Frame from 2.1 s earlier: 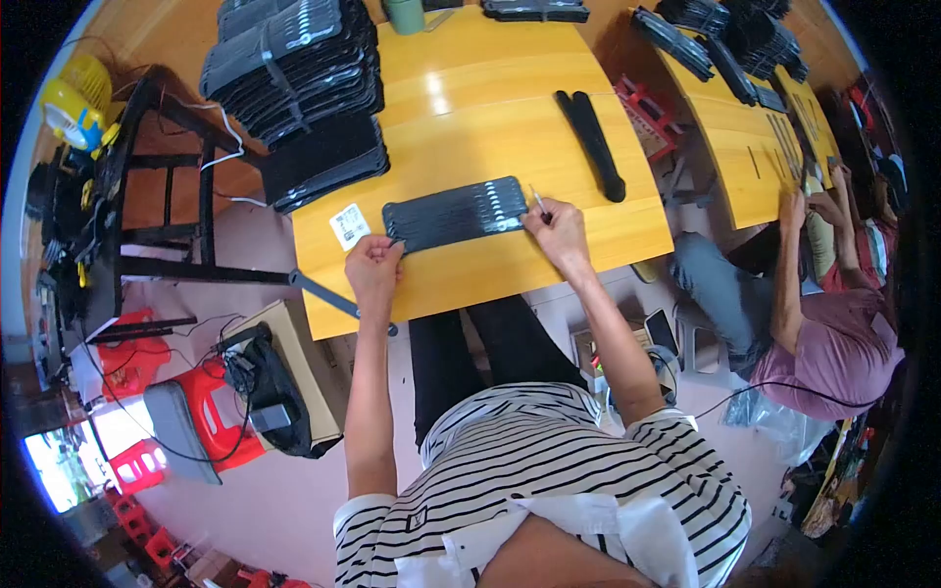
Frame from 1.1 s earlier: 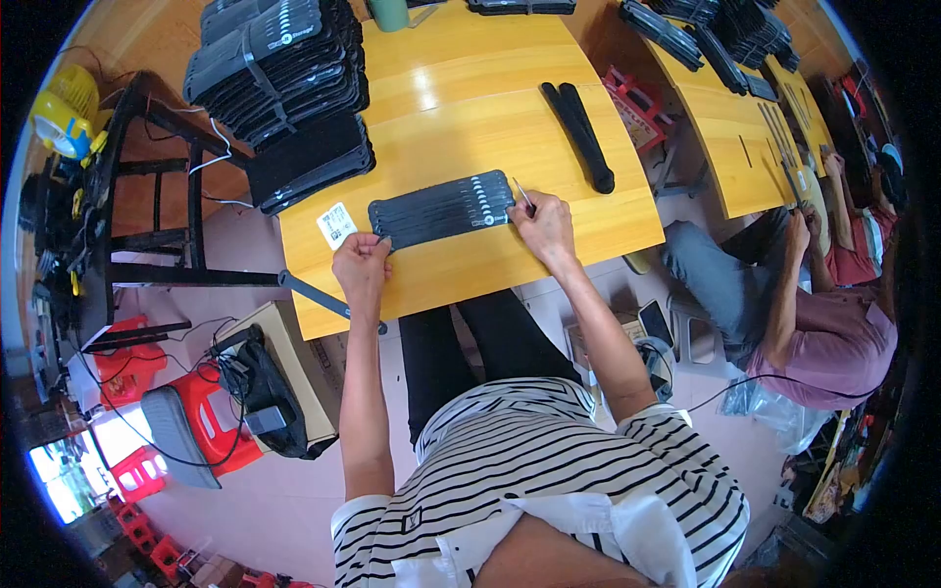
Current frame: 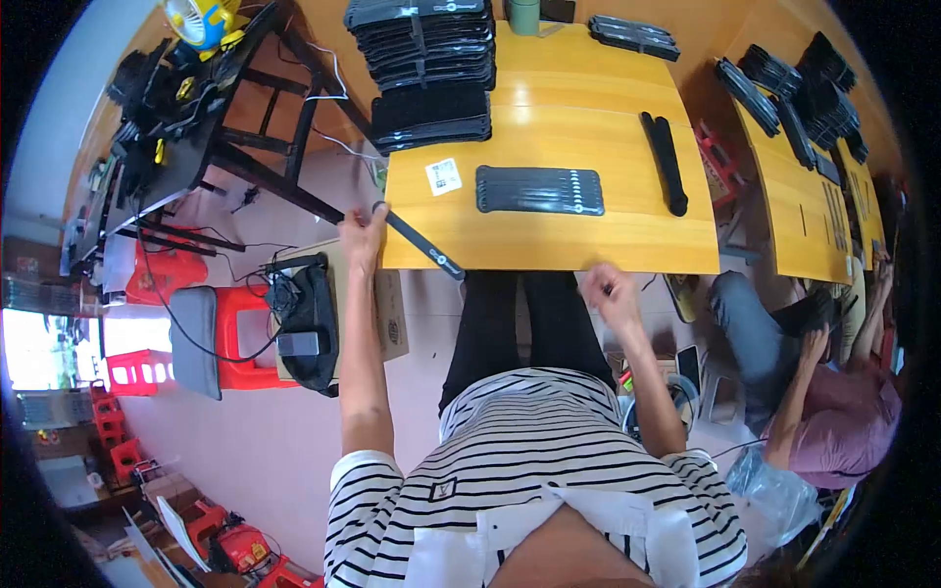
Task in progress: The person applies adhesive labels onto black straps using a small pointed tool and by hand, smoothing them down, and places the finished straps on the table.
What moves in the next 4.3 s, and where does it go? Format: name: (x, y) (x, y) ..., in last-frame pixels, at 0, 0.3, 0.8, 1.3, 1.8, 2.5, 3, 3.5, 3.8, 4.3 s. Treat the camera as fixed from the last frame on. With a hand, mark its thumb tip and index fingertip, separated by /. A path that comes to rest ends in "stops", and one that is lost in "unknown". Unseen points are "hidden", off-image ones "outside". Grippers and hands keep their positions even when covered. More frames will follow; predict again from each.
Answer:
single black strap with logo: (421, 244) (406, 241) (477, 287) (540, 224) (541, 212) (540, 211) (540, 211) (540, 211) (539, 210) hidden
yellow-handled pointed tool: (606, 290) (546, 306) (563, 312) (625, 228) (618, 213) (615, 211) (615, 210) (614, 208) (615, 208) (642, 223)
left hand: (373, 208)/(355, 211) (379, 211)/(374, 215) (447, 265)/(438, 255) (482, 213)/(481, 213) (485, 203)/(479, 204) (485, 202)/(477, 204) (483, 203)/(474, 204) (484, 203)/(476, 205) (481, 202)/(471, 204) (450, 182)/(453, 197)
right hand: (588, 280)/(592, 286) (530, 316)/(536, 310) (543, 321)/(541, 325) (606, 224)/(607, 233) (600, 210)/(609, 222) (599, 209)/(607, 219) (602, 210)/(608, 219) (601, 210)/(607, 218) (599, 209)/(610, 215) (634, 221)/(639, 223)

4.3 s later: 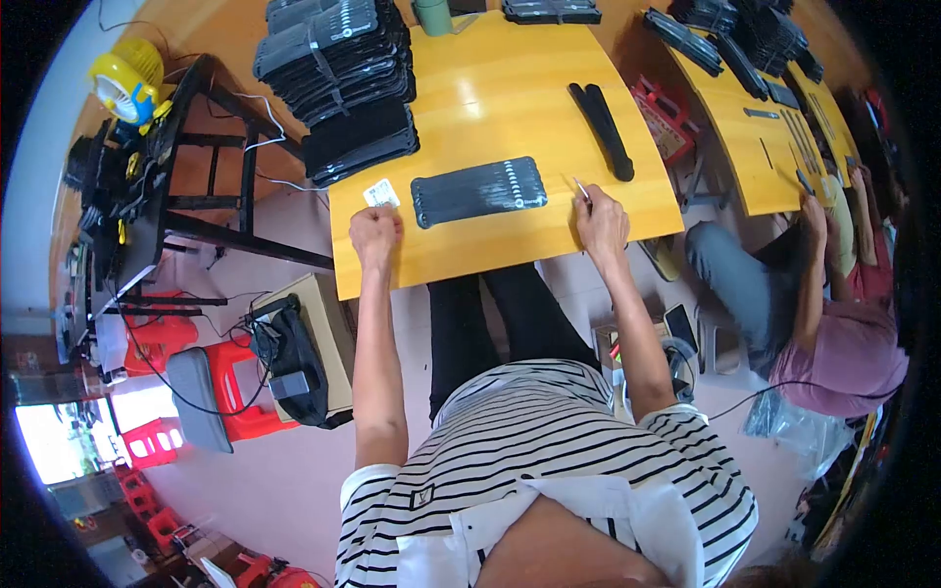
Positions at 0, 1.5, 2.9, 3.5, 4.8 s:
sheet of overlapping black straps: (478, 191) (500, 177) (392, 232) (346, 134) (347, 135)
yellow-handled pointed tool: (588, 198) (578, 194) (595, 170) stops
left hand: (386, 203)/(393, 216) (485, 148)/(475, 159) (322, 245)/(330, 245) (296, 146)/(300, 155) (323, 130)/(316, 121)
right hand: (577, 198)/(583, 199) (584, 190)/(588, 193) (450, 171)/(453, 193) (378, 86)/(398, 94) (384, 103)/(403, 100)

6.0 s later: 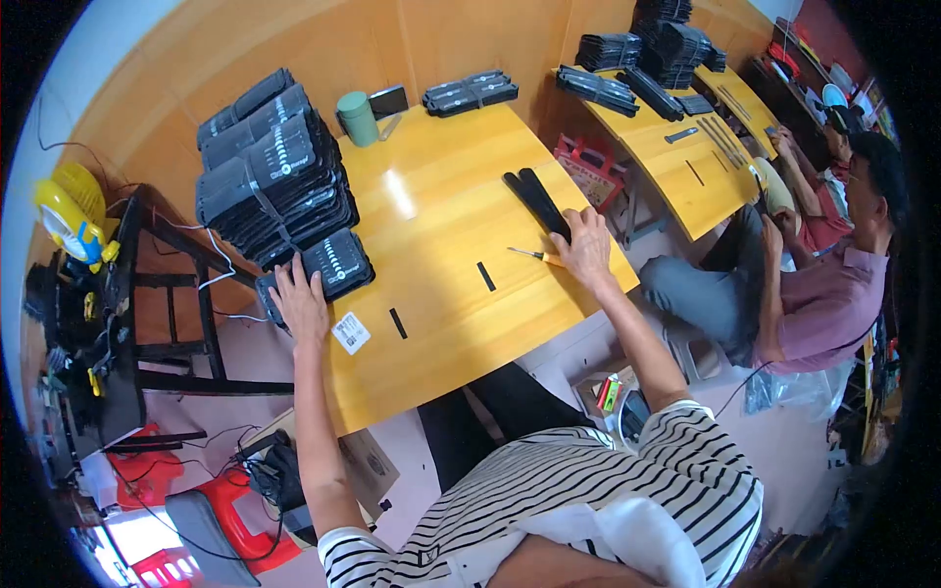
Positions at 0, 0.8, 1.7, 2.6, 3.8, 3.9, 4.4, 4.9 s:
bundle of black straps: (547, 203) (473, 312) (540, 362) (643, 334) (556, 211) stops
bundle of black straps: (534, 207) (459, 320) (517, 380) (311, 494) (378, 480) (407, 457) (489, 377) (458, 411)
left hand: (316, 273)/(296, 255) (493, 349)/(500, 338) (547, 421)/(534, 401) (238, 514)/(257, 502) (343, 467)/(334, 445) (403, 445)/(391, 417) (500, 398)/(479, 358) (447, 432)/(450, 406)
right hand: (556, 233)/(564, 216) (517, 372)/(499, 348) (538, 388)/(532, 370) (697, 276)/(683, 285) (578, 252)/(579, 246) (538, 324)/(532, 308) (479, 422)/(474, 407) (485, 418)/(472, 403)

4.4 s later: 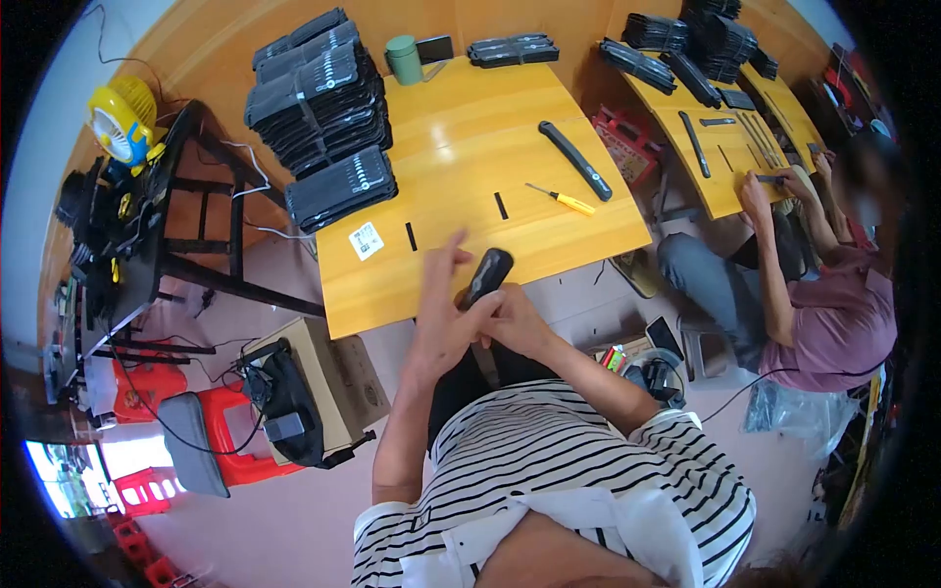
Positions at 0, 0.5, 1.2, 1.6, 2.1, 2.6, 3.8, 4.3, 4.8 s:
yellow-handled pointed tool: (563, 198) (563, 198) (563, 198) (558, 193) (483, 323) (460, 333) (456, 326) stops
bundle of black straps: (484, 285) (453, 317) (395, 317) (389, 309) (362, 312) (351, 315) (354, 318) (357, 343) (355, 323)
left hand: (484, 287)/(469, 241) (430, 325)/(440, 304) (425, 323)/(431, 311) (413, 321)/(415, 305) (416, 321)/(408, 303) (411, 324)/(398, 305) (427, 323)/(409, 308) (428, 327)/(405, 314) (420, 332)/(407, 314)
right hand: (462, 318)/(462, 306) (469, 315)/(460, 300) (500, 307)/(491, 292) (555, 200)/(556, 192) (488, 322)/(465, 304) (473, 336)/(440, 315) (478, 337)/(442, 313) (468, 335)/(442, 308) (468, 333)/(438, 314)

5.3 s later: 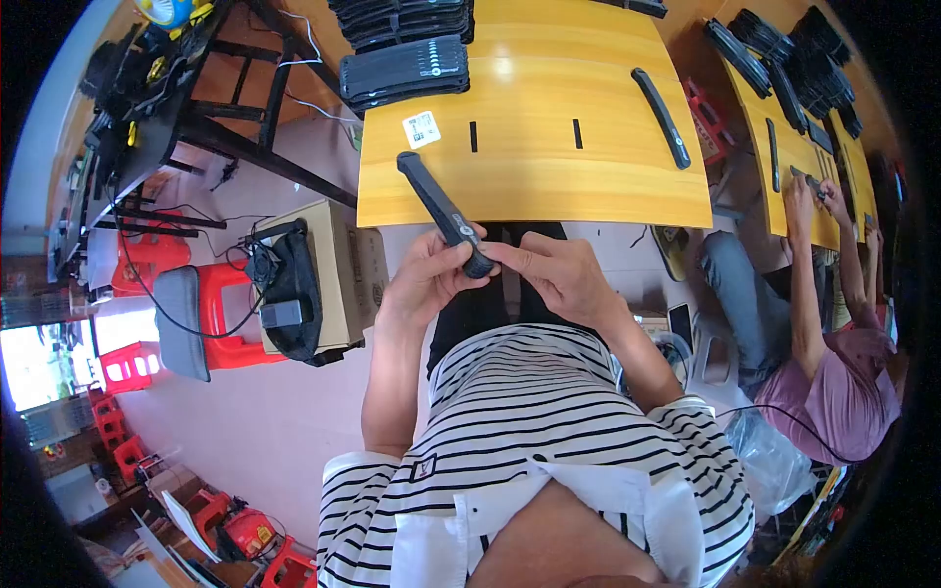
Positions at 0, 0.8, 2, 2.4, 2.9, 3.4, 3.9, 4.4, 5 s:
yellow-handled pointed tool: (533, 250) (568, 261) (516, 266) (531, 269) (534, 272) (536, 262) (529, 271) (567, 247) (600, 245)
bundle of black straps: (444, 213) (456, 220) (447, 215) (454, 219) (461, 221) (465, 216) (459, 216) (471, 224) (514, 243)
left hand: (462, 243)/(478, 231) (477, 244)/(492, 233) (490, 245)/(494, 231) (491, 246)/(497, 231) (489, 247)/(498, 236) (497, 251)/(503, 237) (498, 253)/(500, 238) (515, 266)/(514, 255) (530, 302)/(533, 282)
right hand: (524, 265)/(491, 243) (533, 263)/(517, 232) (527, 267)/(507, 236) (536, 278)/(514, 244) (543, 279)/(521, 244) (537, 272)/(517, 250) (536, 273)/(518, 247) (552, 253)/(547, 224) (542, 309)/(535, 312)

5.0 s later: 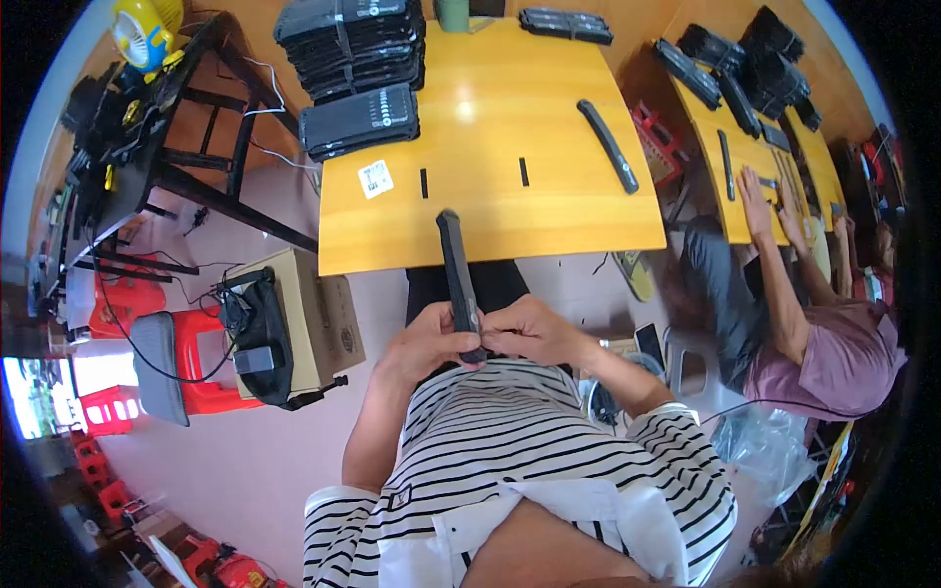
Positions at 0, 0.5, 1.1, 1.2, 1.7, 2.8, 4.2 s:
yellow-handled pointed tool: (541, 279) (568, 275) (538, 276) (546, 265) (675, 125) (677, 202) (553, 170)
bundle of black straps: (460, 285) (499, 318) (484, 295) (491, 291) (461, 334) (372, 235) (373, 233)
single black strap with logo: hidden (526, 301) (502, 276) (509, 265) (601, 110) (585, 168) (465, 179)
left hand: (478, 339)/(482, 320) (465, 395)/(494, 368) (474, 281)/(502, 295) (480, 282)/(509, 294) (431, 345)/(467, 351) (374, 229)/(353, 231) (416, 179)/(416, 176)
right hand: (489, 345)/(483, 348) (563, 248)/(568, 264) (531, 248)/(517, 260) (548, 222)/(544, 233) (704, 94)/(703, 109) (656, 183)/(653, 172) (528, 176)/(531, 186)

